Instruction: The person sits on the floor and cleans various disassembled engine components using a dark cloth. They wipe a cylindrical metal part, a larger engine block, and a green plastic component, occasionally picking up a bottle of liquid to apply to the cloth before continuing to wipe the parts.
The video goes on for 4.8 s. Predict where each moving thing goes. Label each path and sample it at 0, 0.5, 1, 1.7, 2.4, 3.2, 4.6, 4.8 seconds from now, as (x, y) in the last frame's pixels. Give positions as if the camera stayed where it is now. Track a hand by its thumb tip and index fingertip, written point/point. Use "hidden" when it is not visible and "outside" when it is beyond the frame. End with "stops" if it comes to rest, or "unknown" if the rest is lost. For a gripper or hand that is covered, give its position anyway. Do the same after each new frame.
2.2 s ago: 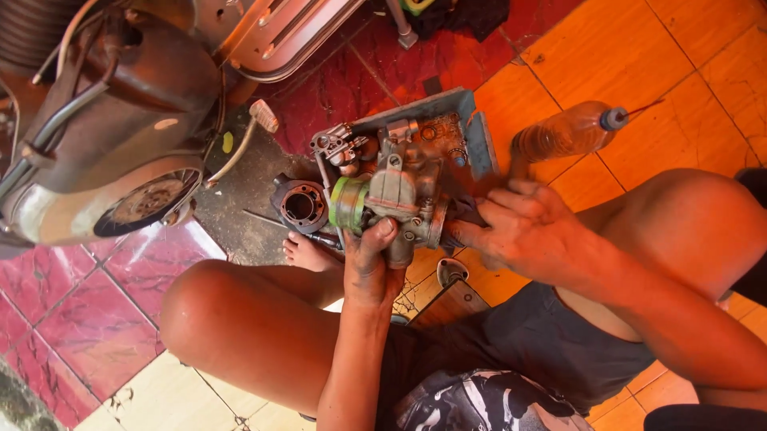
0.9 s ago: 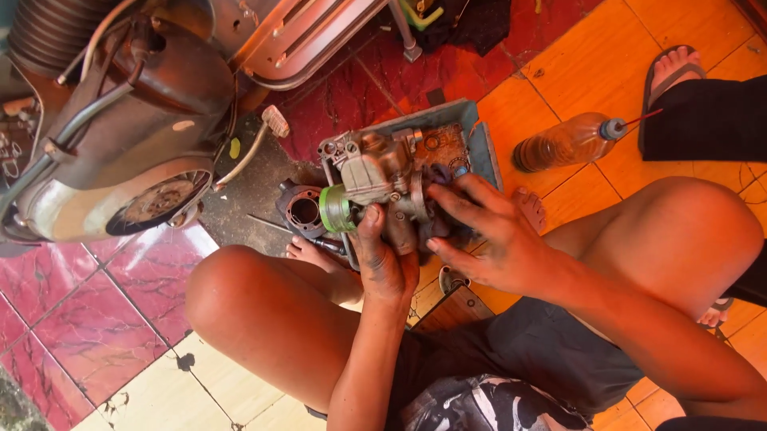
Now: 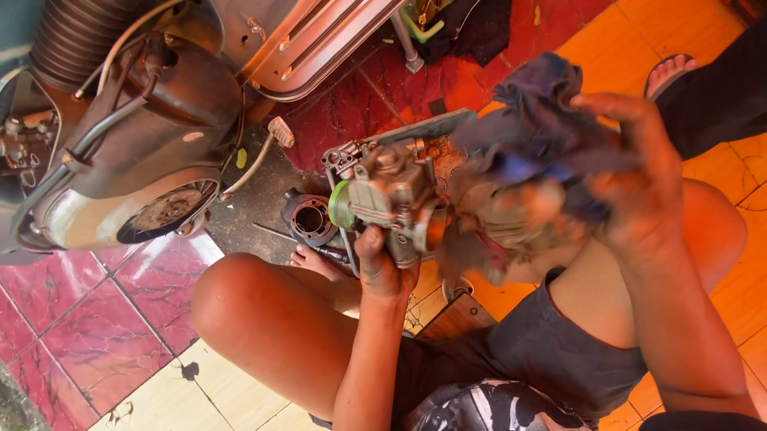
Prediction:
metal carburetor with green collar: (389, 201) (371, 197) (363, 191) (376, 186) (349, 178) (341, 179) (357, 181) (362, 177)
dark cloth rag: (527, 162) (429, 190) (419, 198) (423, 186) (409, 205) (428, 198) (418, 206) (422, 182)
left hand: (381, 230)/(387, 176) (362, 200)/(375, 167) (371, 189)/(342, 177) (386, 176)/(354, 169) (339, 179)/(347, 173) (350, 186)/(328, 167) (381, 202)/(309, 149) (391, 208)/(308, 157)
right hand: (589, 170)/(585, 109) (433, 235)/(421, 210) (410, 251)/(401, 241) (419, 171)/(420, 156) (406, 184)/(402, 208) (440, 208)/(426, 168) (420, 223)/(393, 222) (433, 198)/(403, 178)

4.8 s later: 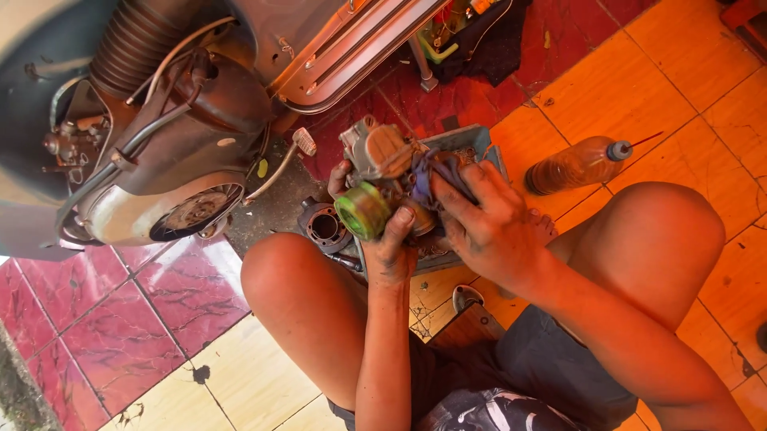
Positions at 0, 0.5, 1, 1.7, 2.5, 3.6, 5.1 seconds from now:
metal carburetor with green collar: (383, 177) (380, 168) (404, 179) (382, 199) (379, 194) (384, 198) (377, 196)
dark cloth rag: (437, 186) (426, 225) (453, 225) (491, 239) (456, 230) (456, 230) (474, 221)
plastic bottle with red straw: (576, 166) (576, 166) (576, 166) (576, 166) (555, 218) (548, 253) (549, 158)
left hand: (410, 205)/(334, 158) (321, 191)/(325, 142) (365, 195)/(380, 166) (344, 210)/(361, 202) (355, 204)/(368, 189) (362, 208)/(373, 199) (354, 205)/(363, 197)
right hand: (448, 199)/(422, 178) (425, 229)/(403, 222) (474, 240)/(438, 230) (529, 209)/(563, 218) (535, 235)/(513, 178) (499, 266)/(478, 204) (427, 251)/(428, 210)

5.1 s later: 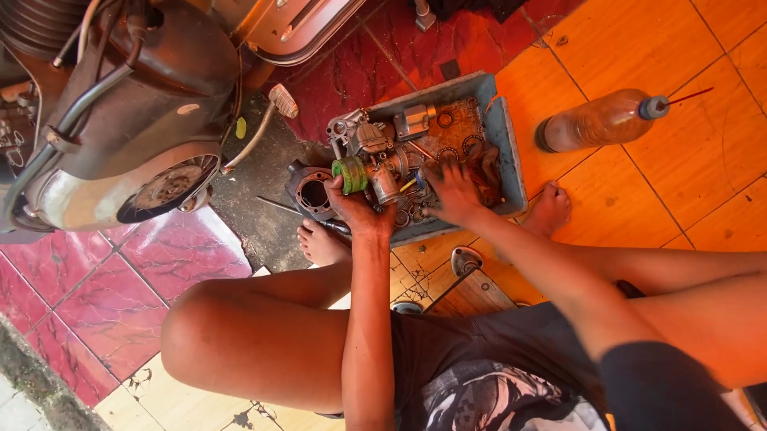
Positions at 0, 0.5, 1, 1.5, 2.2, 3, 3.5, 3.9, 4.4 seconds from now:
metal carburetor with green collar: (369, 162) (357, 167) (366, 170) (352, 176) (325, 176) (323, 175) (318, 174) (327, 174) (335, 173)
dark cloth rag: (473, 180) (486, 168) (496, 145) (402, 191) (386, 194) (402, 209) (384, 194) (380, 218) (395, 165)
left hand: (343, 174)/(353, 164) (327, 181)/(341, 167) (333, 194)/(349, 165) (345, 212)/(356, 179) (320, 230)/(322, 230) (296, 223)/(283, 164) (297, 231)/(297, 154) (307, 212)/(319, 199) (320, 223)/(334, 215)
right hand: (424, 213)/(425, 169) (508, 173)/(505, 152) (524, 105)/(545, 98) (417, 248)/(395, 229) (411, 225)/(379, 180) (417, 232)/(388, 196) (395, 250)/(357, 225) (403, 254)/(375, 225) (386, 247)/(359, 208)

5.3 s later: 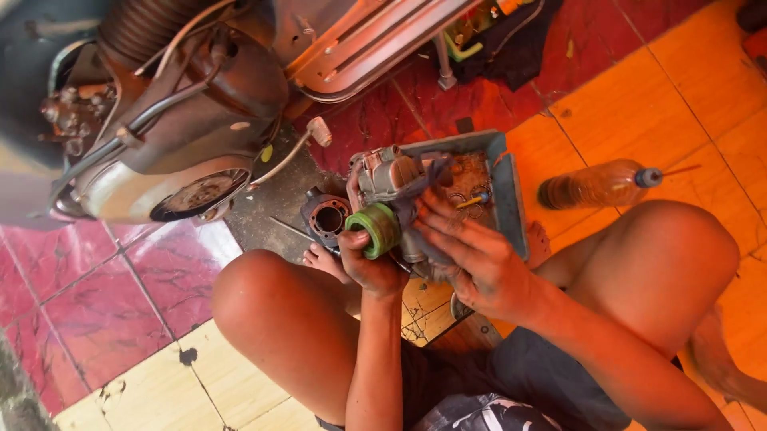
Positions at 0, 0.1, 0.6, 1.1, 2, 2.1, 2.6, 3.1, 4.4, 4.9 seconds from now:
metal carburetor with green collar: (386, 194) (402, 204) (376, 199) (383, 187) (443, 183) (450, 195) (398, 197) (397, 199) (405, 184) (396, 190)
dark cloth rag: (425, 210) (435, 222) (452, 208) (426, 228) (484, 211) (490, 178) (474, 162) (431, 179) (444, 190) (473, 179)
left hand: (350, 227)/(361, 196) (348, 233)/(359, 206) (326, 216)/(344, 210) (364, 204)/(374, 195) (424, 190)/(391, 173) (459, 213)/(420, 166) (419, 210)/(400, 177) (428, 206)/(411, 183) (436, 194)/(361, 182) (387, 197)/(358, 181)
right hand: (436, 263)/(417, 225) (451, 243)/(426, 195) (485, 198)/(460, 201) (428, 248)/(414, 237) (510, 147)/(487, 158) (514, 145)/(492, 163) (467, 222)/(447, 197) (441, 230)/(425, 193) (441, 214)/(440, 193) (522, 146)/(472, 151)

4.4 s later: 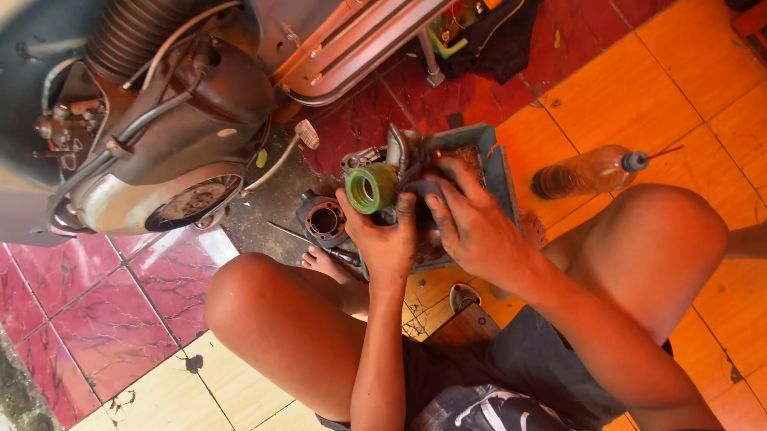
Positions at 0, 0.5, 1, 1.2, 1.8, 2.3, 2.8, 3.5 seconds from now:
metal carburetor with green collar: (389, 182) (382, 189) (385, 209) (392, 210) (386, 198) (386, 199) (364, 185) (345, 193)
dark cloth rag: (425, 186) (452, 173) (419, 177) (419, 174) (420, 199) (432, 189) (403, 193) (415, 206)
left hand: (419, 190)/(348, 183) (373, 195)/(345, 182) (349, 211)/(395, 174) (358, 194)/(401, 172) (348, 201)/(410, 184) (338, 205)/(381, 171) (369, 189)/(380, 177) (323, 197)/(331, 181)
right hand: (424, 209)/(423, 189) (496, 139)/(450, 146) (438, 220)/(409, 181) (442, 199)/(416, 197) (447, 226)/(427, 216) (444, 216)/(428, 221) (408, 247)/(396, 216) (431, 217)/(432, 213)

